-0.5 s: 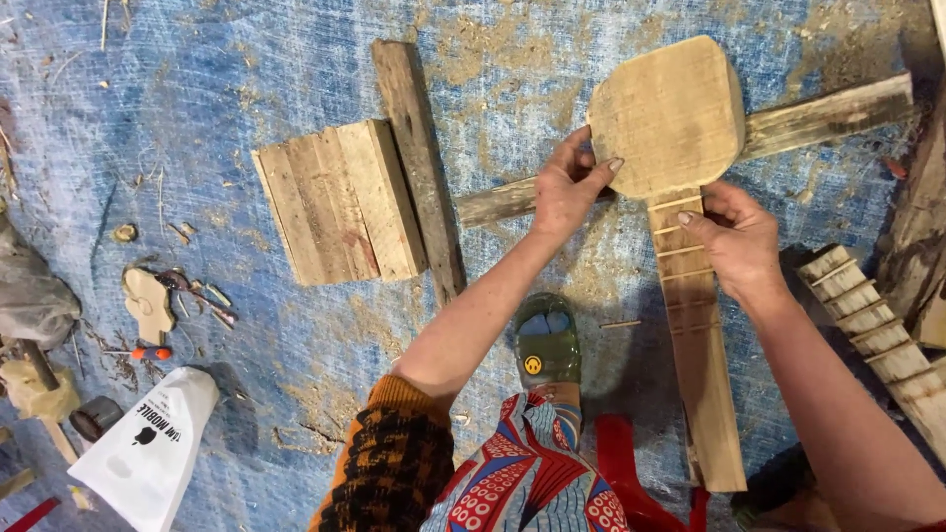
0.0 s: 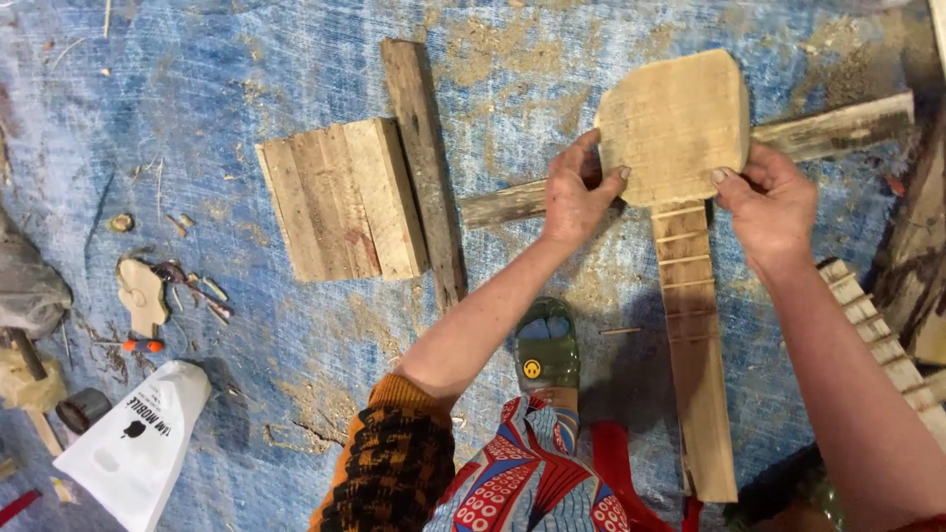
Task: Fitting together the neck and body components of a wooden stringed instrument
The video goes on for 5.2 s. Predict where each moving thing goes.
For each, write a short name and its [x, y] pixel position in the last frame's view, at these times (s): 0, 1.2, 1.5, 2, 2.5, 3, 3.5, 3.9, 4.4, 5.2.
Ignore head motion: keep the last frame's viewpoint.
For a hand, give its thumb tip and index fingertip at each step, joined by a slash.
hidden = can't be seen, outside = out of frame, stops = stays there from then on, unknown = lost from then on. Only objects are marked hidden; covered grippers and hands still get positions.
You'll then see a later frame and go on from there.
rounded wooden instrument body: [673, 129] [673, 131] [672, 131] [673, 123] [667, 124] [660, 139] [674, 118] [672, 124] [657, 140] [672, 141]
tan wooden instrument neck with frets: [695, 349] [695, 349] [695, 349] [695, 349] [695, 349] [694, 321] [686, 323] [691, 360] stops
left hand: [618, 174]/[594, 130] [624, 186]/[594, 131] [626, 189]/[592, 134] [623, 176]/[608, 109] [663, 193]/[689, 165] [664, 180]/[689, 156] [660, 185]/[691, 157] [670, 191]/[691, 171] [646, 215]/[676, 183] [623, 180]/[591, 146]
right hand: [720, 182]/[734, 149] [726, 178]/[751, 124] [726, 176]/[749, 123] [720, 175]/[757, 132] [715, 188]/[746, 155] [670, 422]/[727, 406] [670, 420]/[718, 405] [686, 419]/[679, 407] [689, 172]/[724, 111] [693, 158]/[734, 99]

